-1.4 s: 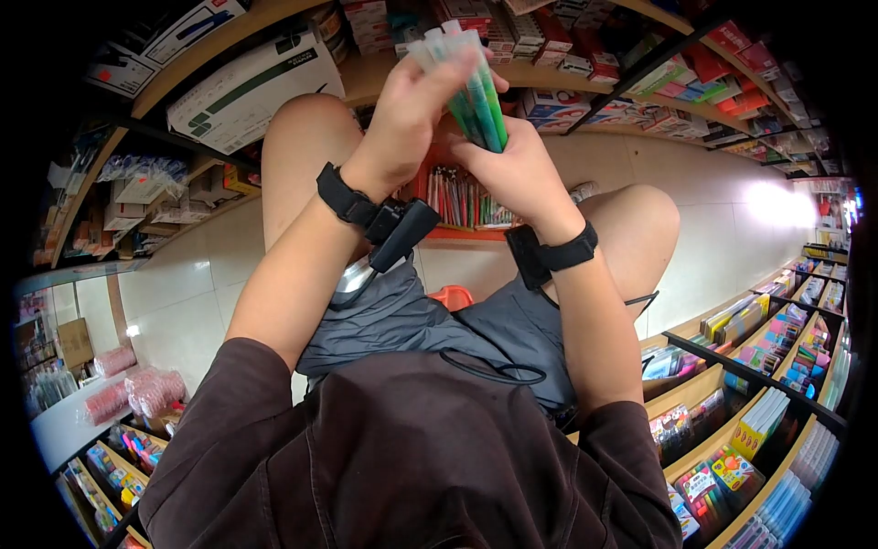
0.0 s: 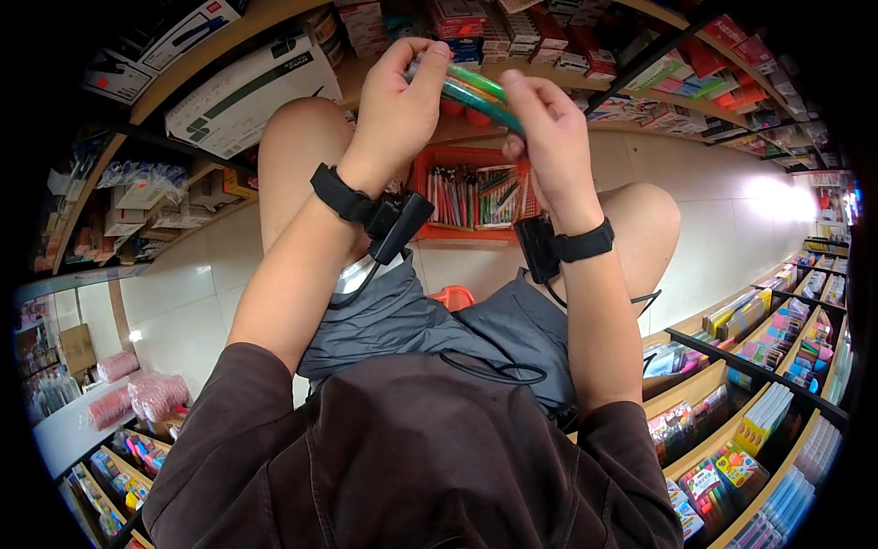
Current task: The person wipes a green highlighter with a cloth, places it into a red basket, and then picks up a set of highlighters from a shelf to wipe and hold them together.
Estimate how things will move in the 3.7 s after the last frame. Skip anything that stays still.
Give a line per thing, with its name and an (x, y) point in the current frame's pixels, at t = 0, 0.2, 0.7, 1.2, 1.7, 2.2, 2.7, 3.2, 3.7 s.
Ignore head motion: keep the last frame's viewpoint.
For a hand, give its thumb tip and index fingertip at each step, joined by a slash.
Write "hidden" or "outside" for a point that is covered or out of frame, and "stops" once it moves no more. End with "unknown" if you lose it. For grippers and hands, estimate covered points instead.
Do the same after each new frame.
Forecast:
bunch of colored highlighters: (471, 93) (498, 103) (486, 114) (496, 83) (450, 93) (415, 83) (448, 126) (486, 138) (455, 99)
left hand: (444, 51)/(450, 55) (467, 69)/(475, 74) (429, 51)/(464, 70) (472, 70)/(481, 30) (500, 84)/(498, 75) (453, 47)/(442, 77) (516, 134)/(486, 139) (515, 135)/(492, 126) (490, 80)/(497, 88)
right hand: (507, 80)/(501, 95) (555, 68)/(542, 91) (528, 73)/(529, 97) (551, 70)/(539, 86) (508, 82)/(490, 97) (435, 152)/(442, 98) (445, 140)/(446, 116) (570, 67)/(502, 45) (492, 104)/(471, 78)

